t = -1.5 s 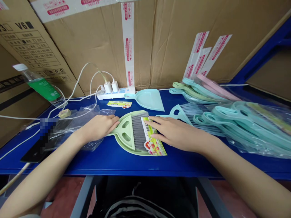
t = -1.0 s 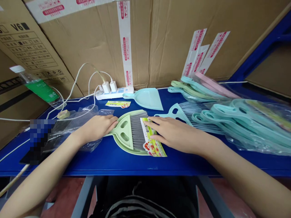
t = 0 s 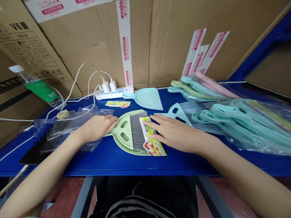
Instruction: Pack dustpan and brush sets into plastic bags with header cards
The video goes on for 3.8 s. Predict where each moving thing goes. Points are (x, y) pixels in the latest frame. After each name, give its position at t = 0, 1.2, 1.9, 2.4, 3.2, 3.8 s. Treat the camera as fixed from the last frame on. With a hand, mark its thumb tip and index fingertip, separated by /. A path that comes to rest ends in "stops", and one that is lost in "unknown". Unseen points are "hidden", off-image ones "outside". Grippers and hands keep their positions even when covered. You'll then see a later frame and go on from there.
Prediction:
green dustpan and brush set: (130, 131) (131, 132) (129, 131) (129, 126) (135, 122) (135, 122)
yellow printed header card: (151, 137) (150, 137) (149, 138) (149, 129) (153, 123) (153, 123)
left hand: (118, 123)/(115, 127) (118, 123)/(114, 127) (118, 120)/(120, 124) (117, 118)/(116, 121) (102, 119)/(104, 114) (102, 120)/(107, 114)
right hand: (149, 134)/(142, 122) (148, 133)/(141, 121) (145, 127)/(141, 104) (142, 124)/(134, 112) (147, 117)/(139, 106) (146, 117)/(139, 106)

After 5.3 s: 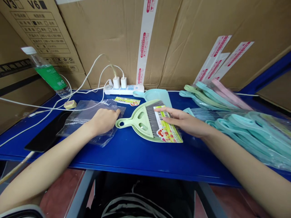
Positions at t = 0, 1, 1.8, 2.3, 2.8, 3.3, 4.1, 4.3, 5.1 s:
green dustpan and brush set: (147, 122) (146, 125) (146, 127) stops
yellow printed header card: (166, 125) (165, 131) (165, 134) (165, 135) stops
right hand: (159, 119)/(149, 110) (160, 126)/(148, 115) (161, 129)/(149, 116) unknown

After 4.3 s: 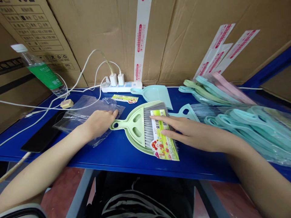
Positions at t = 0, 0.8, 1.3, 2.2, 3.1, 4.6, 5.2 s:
yellow printed header card: (162, 135) (162, 135) (162, 135) (163, 136) (163, 137) (159, 131) (158, 129)
left hand: (106, 118)/(115, 113) (105, 118)/(115, 114) (106, 118)/(115, 114) (106, 118)/(116, 113) (106, 117)/(116, 112) (108, 110)/(112, 108) (129, 119)/(124, 116)
right hand: (159, 131)/(147, 116) (159, 130)/(147, 116) (159, 130)/(148, 116) (160, 131)/(149, 116) (161, 130)/(149, 117) (165, 116)/(154, 119) (167, 119)/(158, 110)

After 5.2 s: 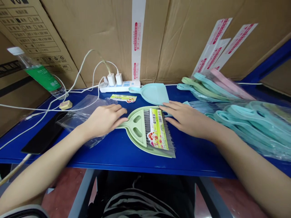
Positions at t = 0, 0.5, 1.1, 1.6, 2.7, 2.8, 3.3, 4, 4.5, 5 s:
green dustpan and brush set: (143, 127) (142, 126) (142, 127) (142, 127) (144, 108) (145, 109) (145, 113) (148, 109) (143, 113) (152, 109)
yellow printed header card: (158, 129) (158, 129) (158, 129) (158, 129) (162, 107) (162, 108) (161, 109) (166, 108) (160, 113) (174, 105)
clear plastic bag: (89, 119) (89, 119) (92, 121) (91, 120) (91, 120) (91, 120) (90, 122) (94, 124) (98, 124) (95, 124)
left hand: (127, 118)/(122, 116) (129, 123)/(123, 120) (105, 107)/(100, 110) (125, 132)/(121, 120) (99, 110)/(99, 107) (95, 114)/(99, 108) (90, 126)/(91, 126) (114, 107)/(114, 103) (116, 107)/(116, 98) (110, 108)/(112, 99)
right hand: (165, 117)/(157, 109) (170, 113)/(158, 106) (162, 118)/(158, 114) (165, 115)/(157, 111) (161, 109)/(153, 96) (162, 108)/(153, 96) (161, 111)/(150, 100) (168, 111)/(155, 103) (160, 115)/(151, 107) (171, 108)/(160, 99)

